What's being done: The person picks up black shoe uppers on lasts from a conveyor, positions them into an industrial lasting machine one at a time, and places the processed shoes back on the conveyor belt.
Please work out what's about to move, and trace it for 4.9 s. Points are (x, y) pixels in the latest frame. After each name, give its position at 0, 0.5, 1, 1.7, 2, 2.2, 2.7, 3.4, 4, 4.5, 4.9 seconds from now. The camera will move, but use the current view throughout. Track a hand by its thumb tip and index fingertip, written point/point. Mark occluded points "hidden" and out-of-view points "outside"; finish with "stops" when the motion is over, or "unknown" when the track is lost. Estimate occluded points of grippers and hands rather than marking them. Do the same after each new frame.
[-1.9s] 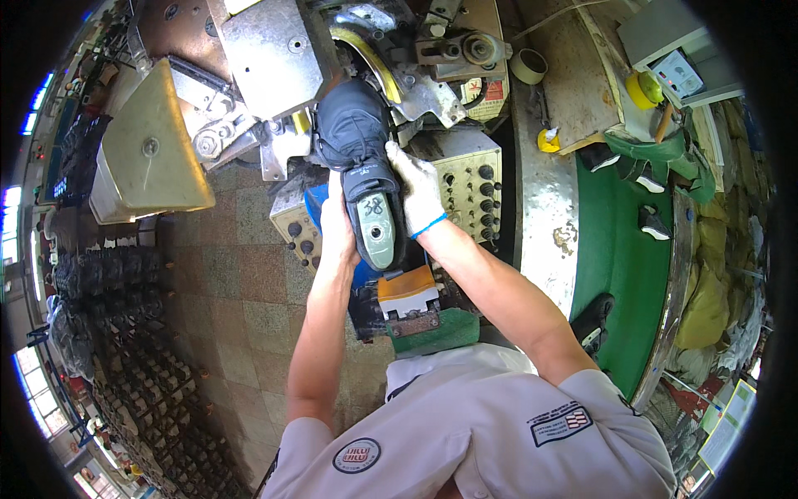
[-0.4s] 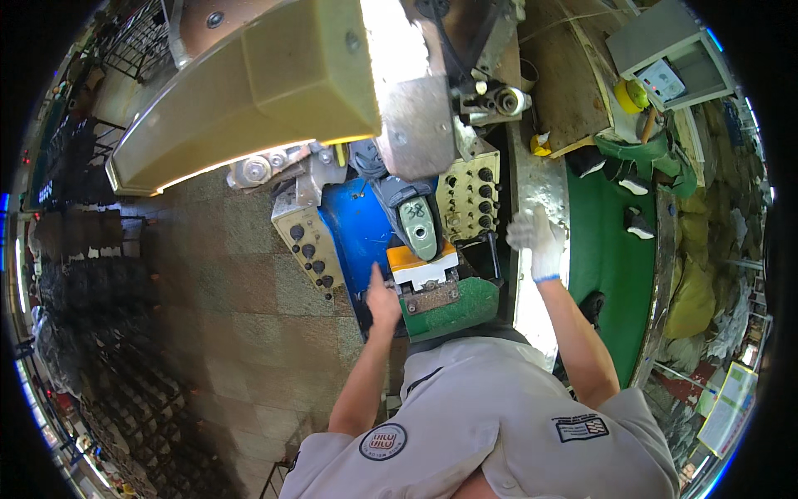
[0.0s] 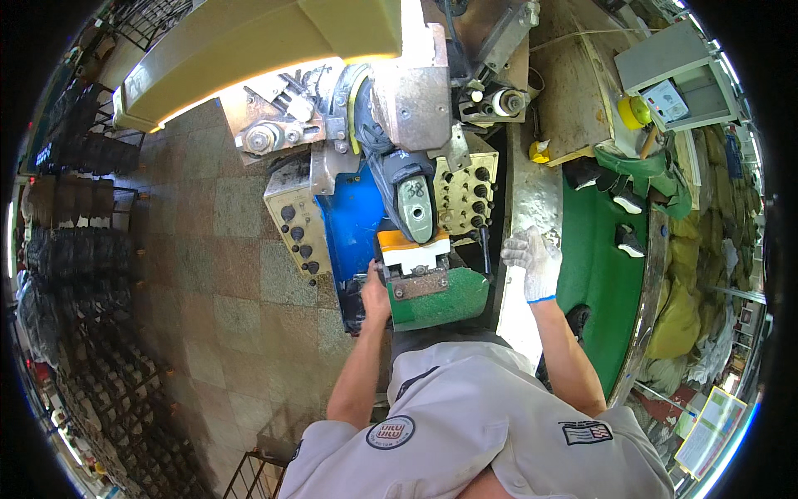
black shoe on last: (399, 181) (399, 181) (387, 154) (544, 269) (600, 302) (599, 311) (589, 331) (583, 334) hidden hidden hidden
black shoe on last: hidden (329, 306) (525, 273) (569, 317) (569, 317) (569, 317) (569, 317) (569, 317) (569, 317) hidden hidden
black shoe on last: (628, 241) (628, 241) (628, 241) (628, 241) (628, 241) (628, 241) (628, 241) (628, 241) (617, 255) (526, 236) (434, 200)
left hand: (392, 280)/(377, 266) (331, 358)/(334, 316) (405, 189)/(374, 180) (532, 297)/(555, 271) (580, 266)/(571, 254) (626, 284)/(613, 265) (591, 289)/(581, 276) (425, 274)/(420, 264) (438, 277)/(429, 264) (498, 183)/(496, 181) (383, 152)/(381, 150)
right hand: (532, 227)/(519, 237) (533, 261)/(496, 246) (584, 251)/(563, 240) (613, 253)/(578, 228) (632, 288)/(619, 268) (626, 294)/(618, 277) (617, 308)/(608, 300) (617, 278)/(613, 289) (617, 269)/(612, 257) (556, 235)/(531, 218) (473, 187)/(453, 173)

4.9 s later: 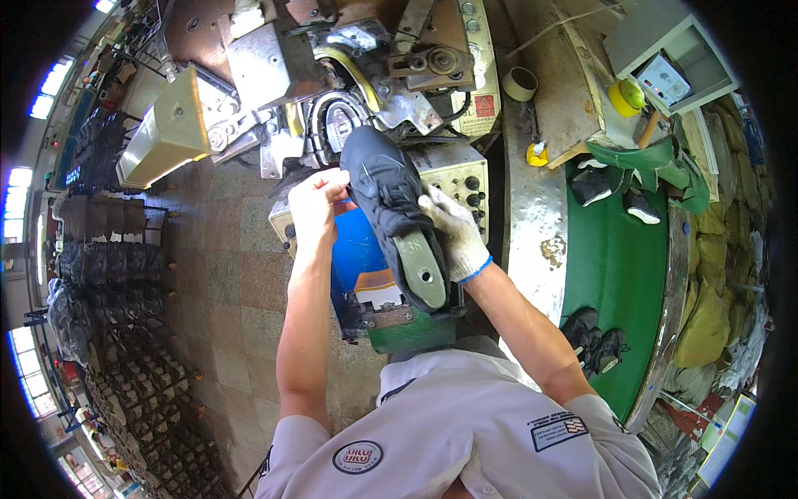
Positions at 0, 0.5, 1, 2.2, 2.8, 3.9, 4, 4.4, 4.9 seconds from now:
black shoe on last: (393, 215) (343, 172) (347, 174) (357, 185) (336, 184) (381, 242) (381, 242) hidden hidden
black shoe on last: (595, 185) (595, 185) (595, 185) (595, 185) (593, 190) (466, 238) (429, 234) (369, 204) (350, 177)
left hand: (344, 175)/(344, 173) (311, 167)/(318, 161) (318, 177)/(351, 178) (338, 205)/(311, 193) (334, 204)/(309, 195) (346, 246)/(336, 217) (359, 208)/(357, 192) (324, 168)/(323, 168) (318, 174)/(353, 174)
right hand: (423, 199)/(410, 187) (367, 162)/(371, 152) (373, 163)/(367, 163) (550, 247)/(540, 243) (581, 191)/(587, 210) (492, 224)/(473, 215) (461, 216)/(441, 209) (397, 175)/(385, 171) (376, 154)/(367, 157)

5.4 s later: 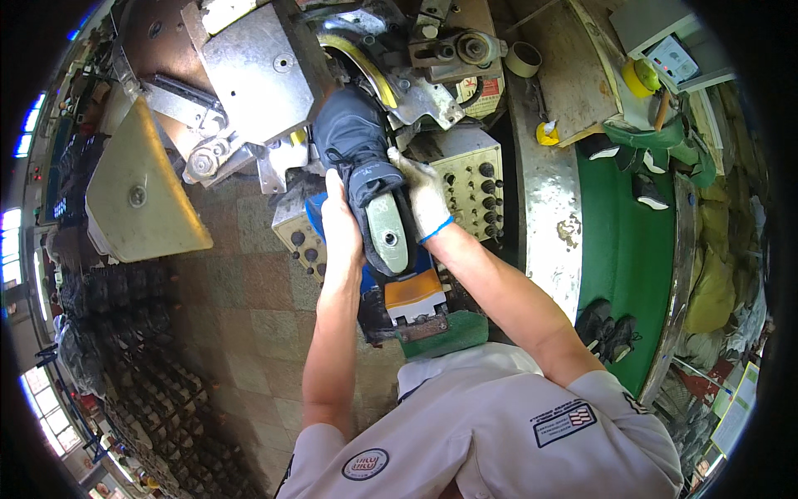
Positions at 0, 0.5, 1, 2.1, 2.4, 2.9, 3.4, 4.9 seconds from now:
black shoe on last: hidden hidden hidden (350, 338) (518, 270) (600, 300) stops
black shoe on last: (367, 181) (373, 180) (373, 175) (384, 209) (384, 209) (320, 206) (381, 274) hidden
black shoe on last: hidden hidden hidden hidden hidden (611, 153) (606, 154) (365, 181)
left hand: (328, 173)/(370, 174) (336, 186)/(369, 178) (332, 182)/(363, 175) (348, 397)/(363, 348) (408, 294)/(406, 292) (346, 222)/(318, 225) (323, 325)/(313, 315) (334, 188)/(336, 175)
right hand: (395, 152)/(380, 161) (397, 158)/(384, 164) (406, 155)/(393, 168) (519, 282)/(479, 260) (574, 248)/(547, 228) (604, 228)/(608, 235) (588, 145)/(599, 161) (397, 159)/(383, 153)

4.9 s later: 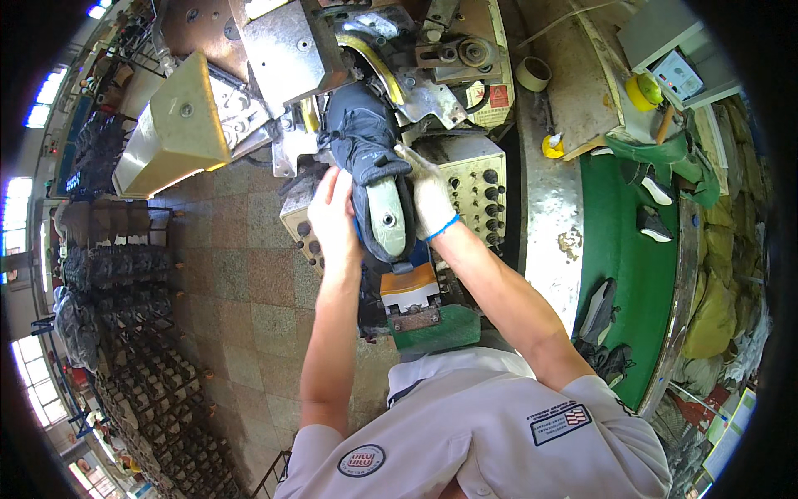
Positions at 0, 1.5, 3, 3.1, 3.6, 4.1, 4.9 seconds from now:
black shoe on last: hidden hidden (468, 287) (519, 286) (617, 332) hidden hidden
black shoe on last: (370, 172) (385, 183) (347, 168) (347, 168) (301, 180) hidden hidden
black shoe on last: (653, 225) (653, 225) (653, 225) (653, 225) (653, 225) (652, 236) (555, 235)
left hand: (341, 176)/(343, 166) (356, 189)/(374, 180) (452, 274)/(437, 243) (433, 237)/(424, 219) (364, 191)/(339, 200) (334, 280)/(323, 271) (516, 179)/(514, 172)
right hand: (401, 153)/(389, 148) (402, 160)/(394, 180) (507, 245)/(476, 237) (551, 245)/(530, 240) (625, 299)/(630, 303) (647, 233)/(645, 251) (565, 235)/(546, 222)

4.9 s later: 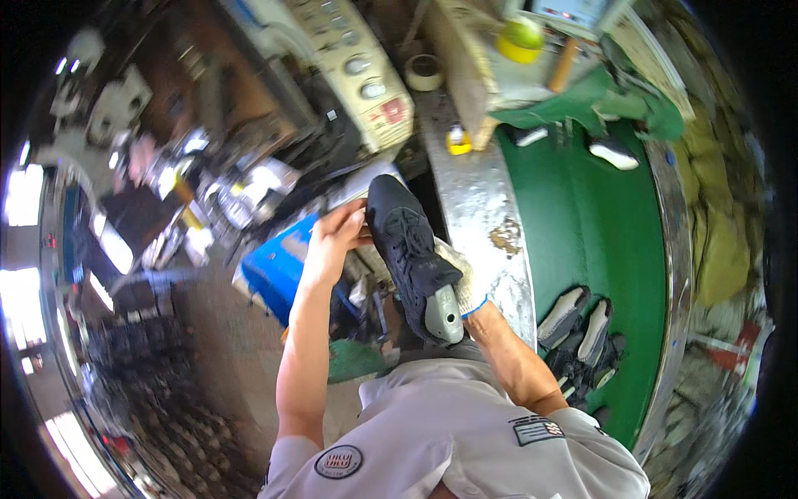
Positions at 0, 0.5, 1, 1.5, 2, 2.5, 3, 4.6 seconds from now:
black shoe on last: hidden hidden hidden hidden hidden hidden (347, 290) (579, 336)
black shoe on last: (413, 258) (271, 278) (242, 254) (249, 250) (258, 248) (278, 243) (278, 243) (390, 269)
left hand: (357, 216)/(365, 206) (237, 249)/(239, 243) (218, 252)/(224, 241) (226, 253)/(252, 245) (239, 259)/(262, 252) (335, 305)/(323, 296) (329, 321)/(306, 311) (398, 340)/(392, 302)
right hand: (442, 249)/(423, 240) (282, 258)/(281, 242) (253, 237)/(260, 223) (259, 232)/(260, 230) (269, 232)/(267, 237) (395, 245)/(383, 236) (396, 269)/(393, 255) (510, 307)/(492, 279)

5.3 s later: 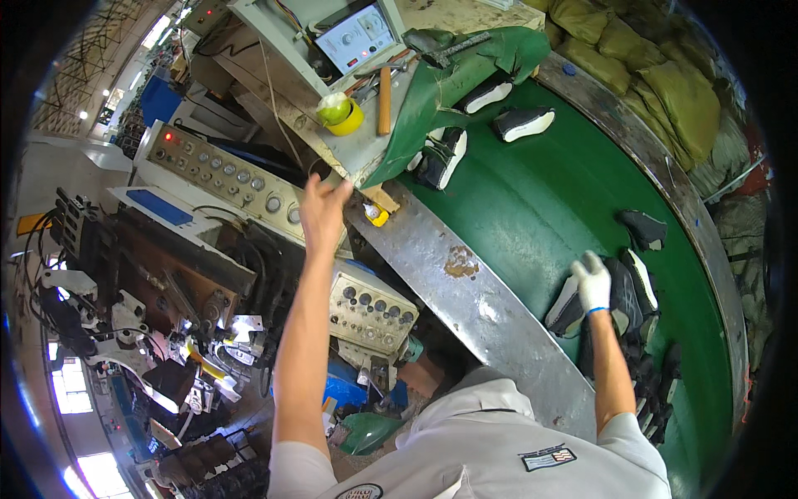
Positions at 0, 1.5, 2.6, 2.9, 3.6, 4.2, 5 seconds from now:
partly eaten green fruit: (334, 109) (378, 324) (344, 485) outside (396, 409) (402, 241) (326, 121)
left hand: (353, 183)/(322, 175) (319, 387)/(319, 301) outside/(287, 477) outside/(295, 463) (296, 388)/(328, 329) (422, 240)/(373, 200) (351, 105)/(310, 96)
right hand: (578, 266)/(589, 254) (371, 341)/(358, 293) outside outside (342, 354)/(334, 310) (421, 219)/(411, 208) (505, 242)/(507, 241)

